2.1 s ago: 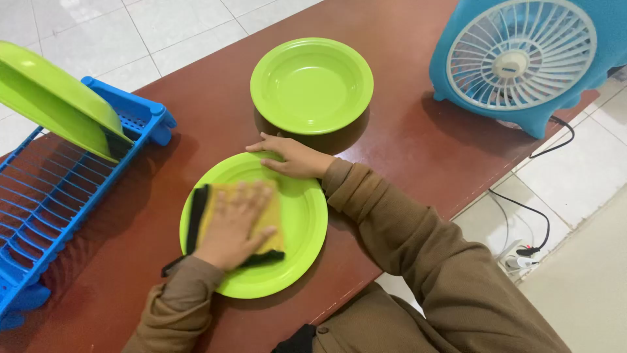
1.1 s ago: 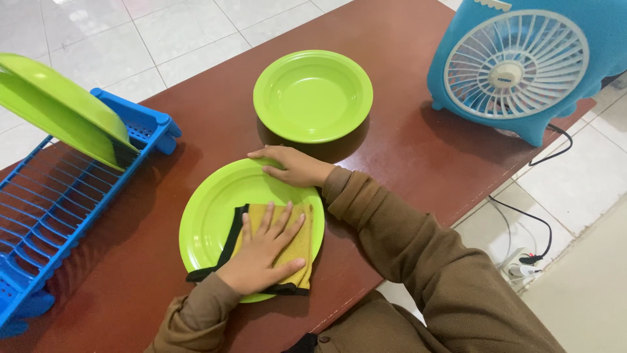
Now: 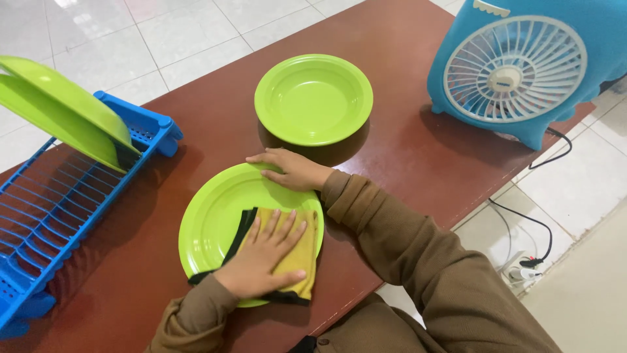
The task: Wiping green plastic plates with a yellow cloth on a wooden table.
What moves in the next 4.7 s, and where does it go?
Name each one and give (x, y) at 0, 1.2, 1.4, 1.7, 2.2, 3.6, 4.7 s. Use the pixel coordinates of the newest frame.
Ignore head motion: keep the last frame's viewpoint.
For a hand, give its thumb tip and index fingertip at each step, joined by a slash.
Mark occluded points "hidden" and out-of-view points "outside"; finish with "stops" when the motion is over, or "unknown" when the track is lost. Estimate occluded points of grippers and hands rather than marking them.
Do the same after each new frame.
yellow cloth with black trim: (274, 254) (271, 263) (264, 249) (245, 236) (254, 251) (264, 252) (273, 246)
left hand: (303, 274)/(302, 222) (301, 262)/(290, 237) (293, 250)/(295, 214) (281, 241)/(273, 195) (292, 254)/(269, 207) (295, 270)/(299, 222) (298, 260)/(295, 214)

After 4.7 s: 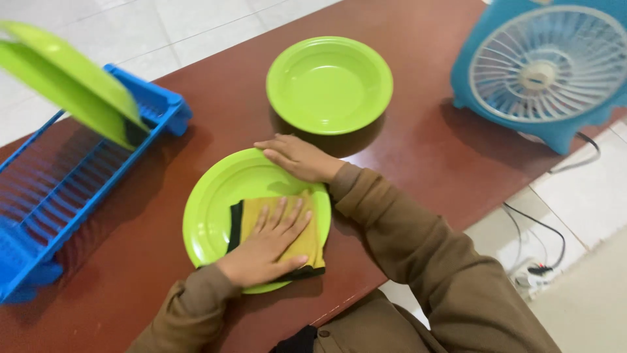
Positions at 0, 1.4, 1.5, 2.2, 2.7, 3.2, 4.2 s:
yellow cloth with black trim: (277, 236) (230, 210) (237, 224) (235, 239) (230, 231) (270, 253) (262, 248)
left hand: (303, 253)/(302, 206) (268, 220)/(247, 180) (277, 230)/(253, 190) (277, 245)/(251, 205) (270, 235)/(243, 198) (306, 271)/(297, 221) (296, 256)/(287, 211)

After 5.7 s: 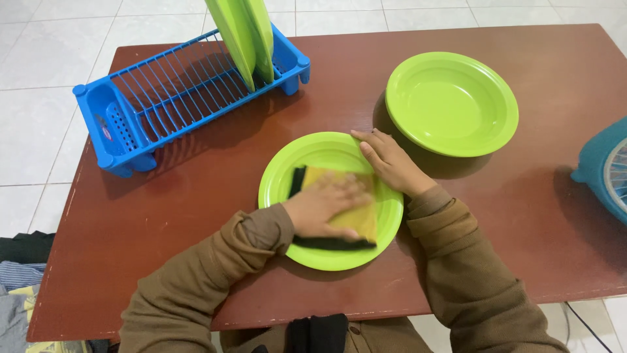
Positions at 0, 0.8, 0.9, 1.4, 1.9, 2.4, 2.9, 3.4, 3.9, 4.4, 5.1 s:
yellow cloth with black trim: (333, 207) (311, 185) (306, 199) (311, 189) (345, 235) (324, 229) (300, 175) (326, 199) (313, 244) (309, 207) (313, 195)
left hand: (355, 240)/(370, 195) (342, 210)/(341, 167) (343, 214)/(335, 168) (340, 220)/(345, 172) (357, 248)/(379, 215) (351, 250)/(342, 200) (335, 192)/(326, 147) (351, 225)/(363, 190) (346, 261)/(333, 222) (335, 238)/(337, 180) (338, 202)/(345, 168)

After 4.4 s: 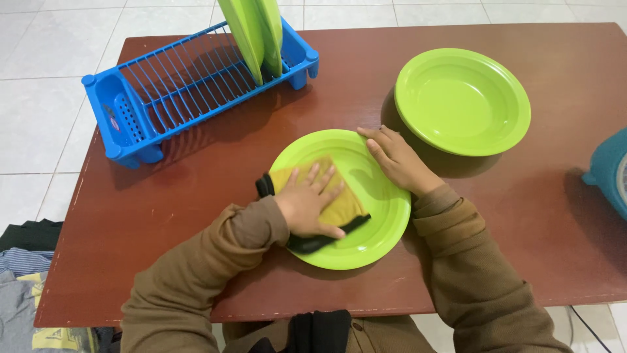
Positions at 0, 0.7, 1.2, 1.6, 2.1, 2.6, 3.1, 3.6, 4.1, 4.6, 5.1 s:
yellow cloth with black trim: (313, 203) (317, 191) (326, 184) (340, 225) (320, 214) (303, 187) (328, 188) (343, 209) (347, 218) (326, 211) (320, 191)
left hand: (339, 235)/(342, 177) (343, 199)/(350, 165) (346, 204)/(358, 167) (362, 242)/(370, 204) (343, 221)/(335, 179) (335, 202)/(334, 161) (351, 209)/(357, 170) (362, 232)/(380, 197) (365, 241)/(381, 204) (351, 221)/(351, 182) (348, 204)/(350, 165)

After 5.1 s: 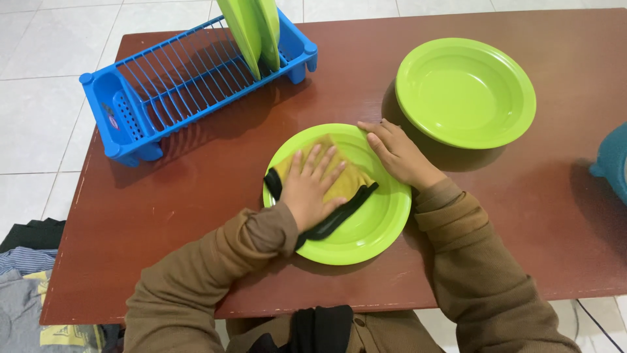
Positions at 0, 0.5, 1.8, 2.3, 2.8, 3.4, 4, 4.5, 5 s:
yellow cloth with black trim: (319, 186) (323, 185) (313, 167) (337, 199) (350, 216) (362, 223) (320, 214) (327, 203) (330, 205)
left hand: (347, 200)/(350, 160) (352, 204)/(359, 164) (339, 187)/(340, 144) (348, 218)/(369, 190) (366, 243)/(381, 201) (366, 237)/(379, 193) (313, 239)/(342, 190) (357, 227)/(369, 186) (357, 235)/(372, 194)

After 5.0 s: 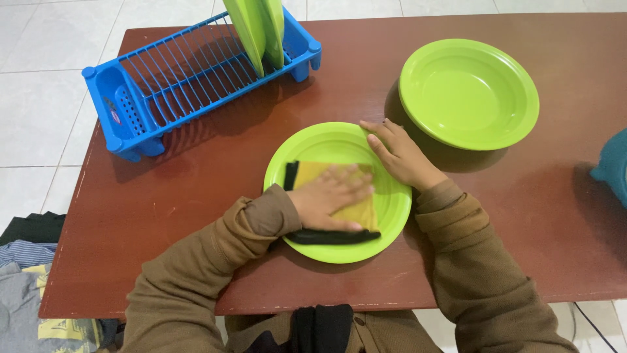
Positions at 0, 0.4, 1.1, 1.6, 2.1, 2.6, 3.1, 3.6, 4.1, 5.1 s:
yellow cloth with black trim: (331, 202) (327, 214) (337, 209) (342, 215) (328, 202) (322, 180) (338, 200) (327, 218) (316, 188) (332, 190)
left hand: (357, 233)/(373, 192) (357, 231)/(363, 194) (363, 233)/(380, 195) (366, 240)/(382, 202) (356, 216)/(347, 163) (351, 197)/(351, 150) (359, 224)/(374, 181) (350, 227)/(340, 179) (342, 201)/(344, 154) (342, 54)/(333, 12)
right hand: (371, 140)/(363, 125) (371, 139)/(363, 124) (371, 138)/(362, 124) (371, 139)/(363, 124) (371, 139)/(363, 124) (372, 139)/(364, 124) (374, 137)/(364, 125) (373, 138)/(364, 125) (373, 138)/(364, 126) (355, 161)/(356, 135)

